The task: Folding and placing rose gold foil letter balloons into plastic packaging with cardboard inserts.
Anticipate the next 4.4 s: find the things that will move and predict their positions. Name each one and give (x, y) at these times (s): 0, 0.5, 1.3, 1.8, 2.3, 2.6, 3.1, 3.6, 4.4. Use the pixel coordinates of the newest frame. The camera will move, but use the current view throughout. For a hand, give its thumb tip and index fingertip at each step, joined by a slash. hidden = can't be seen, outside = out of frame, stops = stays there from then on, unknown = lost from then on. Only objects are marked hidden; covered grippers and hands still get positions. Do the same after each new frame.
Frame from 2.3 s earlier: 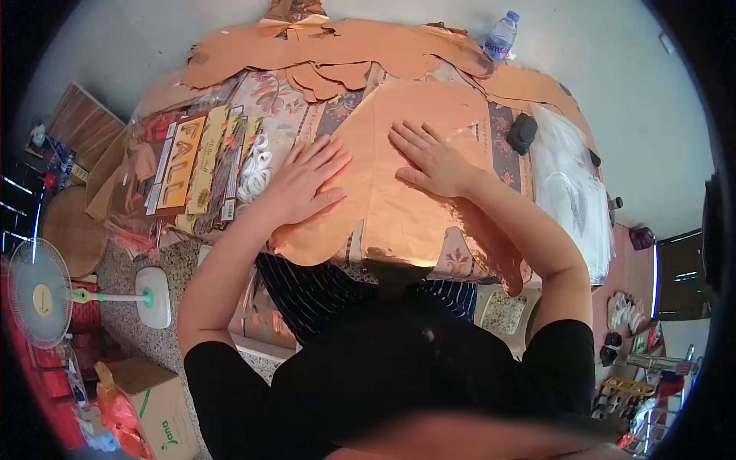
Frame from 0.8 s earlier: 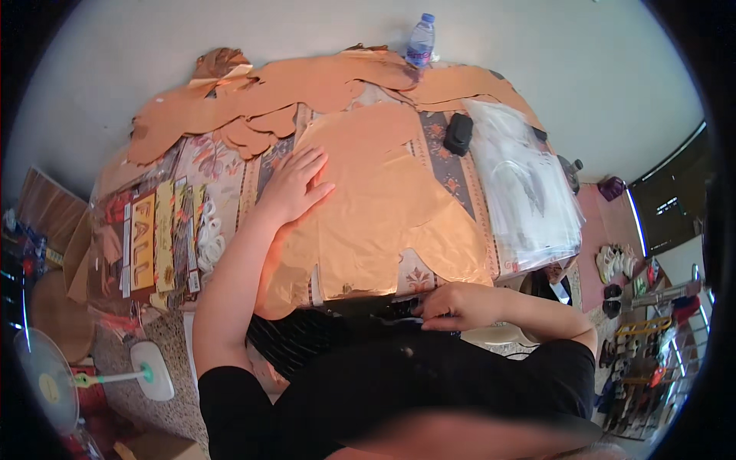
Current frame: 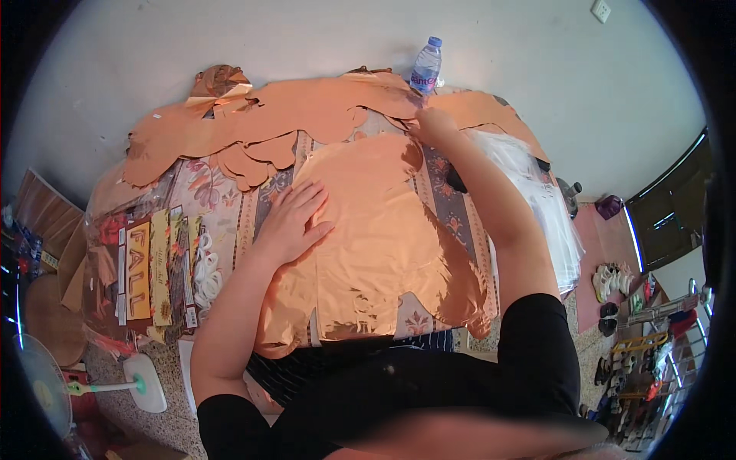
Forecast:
rose gold foil letter L balloon: (471, 110) (478, 110) (473, 111) (470, 110) (469, 109) (468, 107) (469, 110) (470, 109) (549, 69)
right hand: (412, 131)/(420, 123) (431, 121)/(440, 121) (418, 120)/(424, 120) (419, 103)/(424, 114) (403, 108)/(410, 108) (411, 98)/(417, 100) (413, 124)/(432, 126) (436, 106)/(438, 111) (596, 38)/(598, 39)

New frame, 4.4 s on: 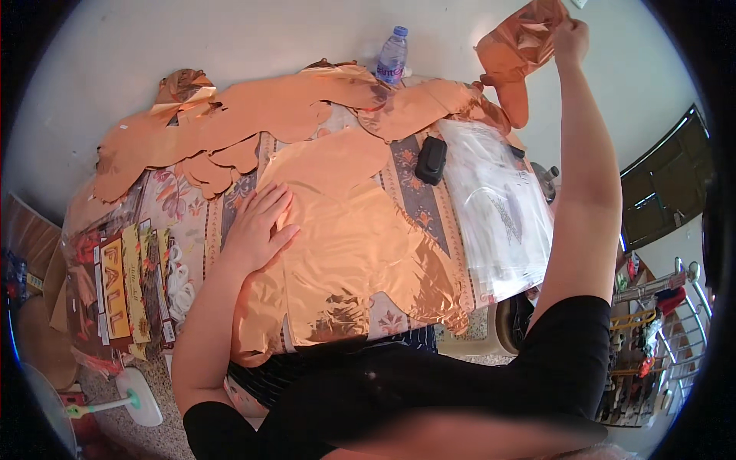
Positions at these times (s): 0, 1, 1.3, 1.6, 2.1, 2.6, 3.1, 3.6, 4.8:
rose gold foil letter L balloon: (515, 52) (355, 181) (338, 232) (321, 231) (328, 242) (327, 247) (322, 254) (319, 248) (319, 248)
left hand: (292, 228)/(288, 192) (294, 226)/(285, 190) (291, 222)/(288, 187) (288, 222)/(288, 186) (287, 223)/(288, 189) (285, 222)/(288, 185) (277, 259)/(270, 218) (271, 232)/(270, 203) (288, 221)/(285, 193)
right hand: (566, 18)/(567, 19) (394, 239)/(377, 233) (371, 323)/(354, 320) (356, 289)/(335, 263) (307, 225)/(302, 176) (308, 231)/(300, 181) (301, 230)/(297, 180) stops

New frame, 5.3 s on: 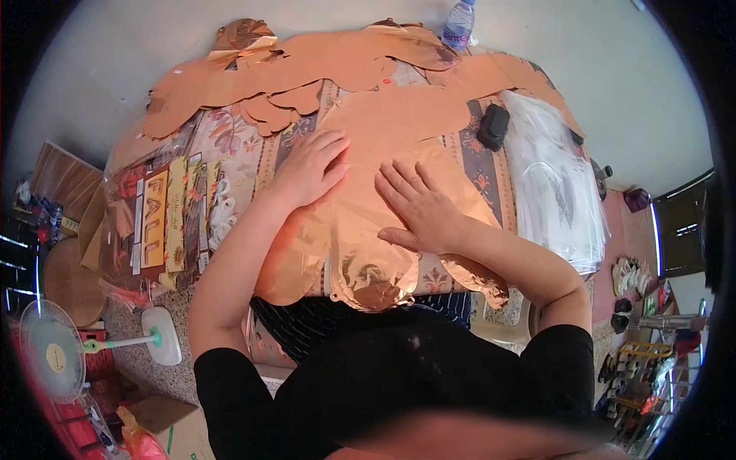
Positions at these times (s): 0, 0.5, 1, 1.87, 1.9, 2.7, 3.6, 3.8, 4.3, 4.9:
stack of rose gold foil letter balloons: (316, 230) (316, 230) (401, 202) (382, 224) (380, 227) (379, 201) (373, 207) (371, 209) (375, 202) (372, 198)
rose gold foil letter L balloon: (370, 193) (370, 193) (370, 193) (386, 157) (390, 155) hidden hidden hidden hidden hidden
left hand: (345, 167)/(345, 140) (397, 145)/(396, 122) (395, 146)/(396, 122) (389, 145)/(398, 125) (386, 145)/(396, 126) (390, 143)/(394, 123) (384, 139)/(393, 124) (389, 138)/(391, 123) (374, 128)/(383, 113) (398, 116)/(408, 105)
right hand: (382, 234)/(383, 175) (381, 234)/(383, 176) (479, 206)/(490, 188) (378, 207)/(367, 186) (357, 211)/(343, 191) (375, 115)/(378, 98) (404, 175)/(407, 135) (393, 183)/(403, 142) (385, 191)/(404, 145) (382, 194)/(400, 148)

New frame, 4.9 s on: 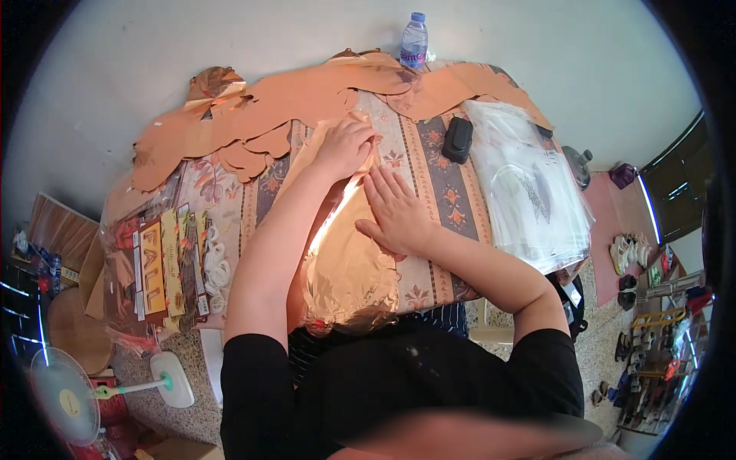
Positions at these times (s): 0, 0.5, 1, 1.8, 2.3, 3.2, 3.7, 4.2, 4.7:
stack of rose gold foil letter balloons: (348, 228) (349, 227) (336, 240) (322, 239) (339, 239) (349, 233) (350, 228) (344, 216) (344, 223)
left hand: (366, 144)/(373, 132) (372, 144)/(377, 132) (303, 204)/(299, 193) (265, 290)/(257, 291) (307, 311)/(295, 281) (343, 244)/(332, 196) (353, 251)/(341, 195) unknown

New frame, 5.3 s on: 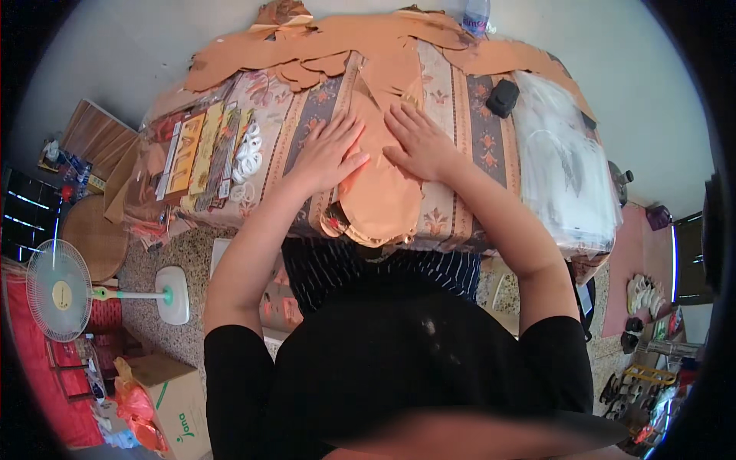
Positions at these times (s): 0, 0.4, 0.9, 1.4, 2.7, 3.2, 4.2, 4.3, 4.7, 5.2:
stack of rose gold foil letter balloons: (379, 155) (379, 158) (381, 161) (382, 159) (386, 120) (388, 119) (383, 108) (380, 107) (377, 116) (379, 115)
left hand: (367, 154)/(358, 117) (361, 191)/(355, 150) (349, 225)/(359, 186) (359, 181)/(373, 170) (363, 146)/(360, 143) (353, 148)/(354, 113) (370, 183)/(377, 159) (368, 182)/(375, 159) (335, 150)/(341, 137) (347, 145)/(350, 125)
right hand: (388, 146)/(391, 110) (388, 169)/(389, 127) unknown

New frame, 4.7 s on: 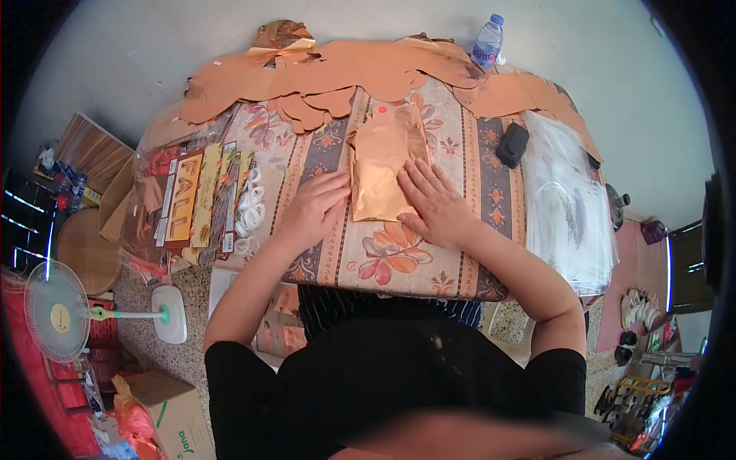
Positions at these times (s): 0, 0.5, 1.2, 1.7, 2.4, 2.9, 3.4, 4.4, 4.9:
left hand: (342, 201)/(348, 186) (354, 196)/(357, 173) (361, 208)/(356, 166) (363, 211)/(355, 165) (363, 196)/(357, 157) (364, 136)/(358, 127) (367, 137)/(369, 119) (357, 131)/(343, 136) (367, 137)/(351, 141)
right hand: (403, 216)/(404, 171) (403, 217)/(403, 170) (422, 192)/(412, 164) (428, 194)/(426, 159) (411, 207)/(415, 165) (409, 209)/(413, 165) unknown

